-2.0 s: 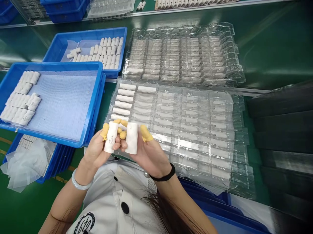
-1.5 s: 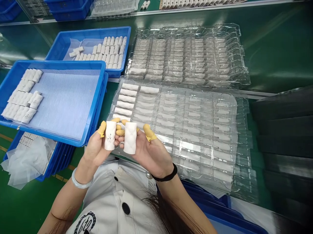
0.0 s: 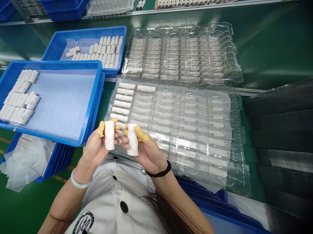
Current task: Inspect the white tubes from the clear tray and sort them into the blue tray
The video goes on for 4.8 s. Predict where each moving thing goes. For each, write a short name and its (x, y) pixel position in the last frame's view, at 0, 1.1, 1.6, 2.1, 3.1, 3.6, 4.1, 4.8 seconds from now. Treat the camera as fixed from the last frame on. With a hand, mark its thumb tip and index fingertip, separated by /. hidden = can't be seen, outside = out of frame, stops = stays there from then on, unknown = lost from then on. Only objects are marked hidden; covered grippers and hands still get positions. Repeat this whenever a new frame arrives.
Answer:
white tube: (110, 135) (108, 133) (110, 135) (111, 135) (114, 134) (134, 106) (149, 95) (145, 95)
white tube: (133, 139) (130, 135) (134, 138) (129, 138) (134, 135) (154, 125) (178, 112) (133, 65)
left hand: (104, 121)/(116, 121) (104, 119)/(116, 120) (107, 120)/(120, 125) (105, 120)/(120, 125) (112, 122)/(124, 128) (135, 110)/(136, 102) (144, 100)/(152, 95) (51, 110)/(51, 104)
right hand: (132, 124)/(125, 126) (136, 124)/(126, 120) (140, 120)/(125, 121) (140, 121)/(123, 116) (142, 121)/(130, 119) (152, 122)/(148, 119) (172, 112)/(166, 110) (132, 68)/(131, 68)

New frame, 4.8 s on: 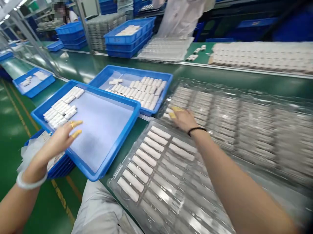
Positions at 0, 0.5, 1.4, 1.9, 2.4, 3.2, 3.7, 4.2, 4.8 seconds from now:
white tube: hidden hidden (117, 183) (132, 191) (132, 195) (127, 195) (128, 180) (129, 183) (128, 193)
white tube: hidden hidden (130, 186) (150, 205) (149, 207) (153, 215) (152, 197) (153, 203) (152, 216)
left hand: (81, 131)/(83, 123) (69, 117)/(69, 114) (130, 179)/(137, 191) (132, 196)/(140, 185) (133, 200)/(140, 188) (128, 177)/(135, 187) (122, 170)/(135, 175) (123, 171)/(136, 179) (129, 174)/(144, 191)
right hand: (170, 115)/(168, 113) (201, 158)/(199, 159) (131, 189)/(129, 169) (141, 201)/(144, 188) (140, 203)/(143, 189) (156, 197)/(140, 189) (154, 183)/(145, 186) (154, 188)/(144, 189) (165, 198)/(146, 183)

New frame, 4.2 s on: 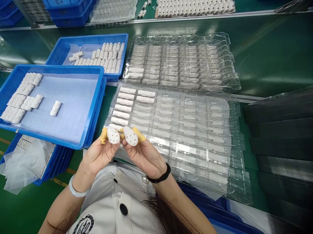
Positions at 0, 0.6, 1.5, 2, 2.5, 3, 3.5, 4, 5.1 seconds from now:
white tube: (130, 136) (131, 143) (132, 143) (133, 140) (132, 141) (133, 142) (130, 140) (131, 139) (129, 140)
left hand: (106, 130)/(116, 129) (108, 126)/(122, 132) (112, 127)/(121, 132) (110, 124)/(122, 131) (110, 125)/(123, 132) (113, 125)/(123, 135) (108, 123)/(120, 128) (109, 124)/(122, 128) (105, 124)/(120, 128)
right hand: (129, 127)/(122, 130) (135, 126)/(122, 126) (135, 130)/(123, 128) (134, 126)/(126, 124) (138, 122)/(124, 125) (134, 126)/(124, 128) (140, 122)/(127, 123) (134, 127)/(127, 129) (135, 126)/(127, 120)

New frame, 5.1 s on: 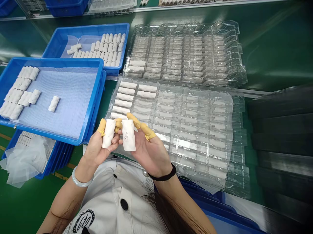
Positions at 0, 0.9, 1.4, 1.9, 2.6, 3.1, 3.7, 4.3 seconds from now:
white tube: (109, 133) (111, 134) (111, 134) (111, 133) (112, 133) (120, 133) (141, 99) (144, 105)
white tube: (129, 135) (133, 135) (130, 137) (128, 137) (133, 139) (132, 137) (140, 95) (144, 100)
left hand: (104, 120)/(120, 124) (105, 120)/(121, 123) (107, 120)/(122, 124) (108, 121)/(121, 123) (109, 119)/(121, 123) (117, 121)/(124, 121) (118, 133)/(125, 125) (83, 129)/(91, 121)
right hand: (136, 121)/(128, 115) (134, 124)/(128, 120) (134, 122)/(126, 123) (140, 119)/(123, 120) (134, 124)/(128, 123) (128, 127)/(127, 124) (144, 99)/(140, 96) (142, 108)/(139, 98)

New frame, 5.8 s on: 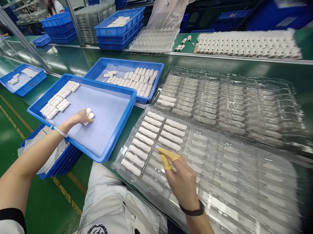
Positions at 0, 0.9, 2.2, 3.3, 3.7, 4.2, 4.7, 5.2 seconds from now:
white tube: (91, 116) (153, 174) (153, 168) (156, 164) (157, 165) (157, 171) (153, 170) (160, 175)
white tube: (88, 112) (142, 165) (146, 161) (138, 158) (139, 159) (139, 162) (136, 159) (136, 162)
left hand: (94, 122)/(89, 115) (140, 169)/(145, 156) (143, 169)/(144, 155) (129, 153)/(137, 149) (131, 153)/(140, 149) (134, 147)/(145, 158) (129, 145)/(143, 162) (132, 146)/(143, 155)
right hand: (163, 157)/(157, 151) (145, 170)/(148, 158) (147, 171)/(150, 158) (157, 156)/(150, 154) (157, 156)/(150, 156) (165, 159)/(149, 156) (164, 156)/(147, 152) (162, 167)/(152, 157)

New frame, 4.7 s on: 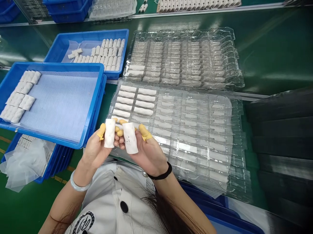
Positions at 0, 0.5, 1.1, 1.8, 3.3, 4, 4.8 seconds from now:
left hand: (104, 122)/(118, 133) (107, 123)/(118, 127) (103, 123)/(118, 124) (109, 124)/(120, 127) (109, 124)/(120, 125) stops
right hand: (137, 122)/(120, 123) (132, 131)/(125, 126) (139, 123)/(124, 120) (135, 128)/(127, 125) (133, 128)/(129, 130) (138, 125)/(125, 122) (136, 130)/(130, 131)

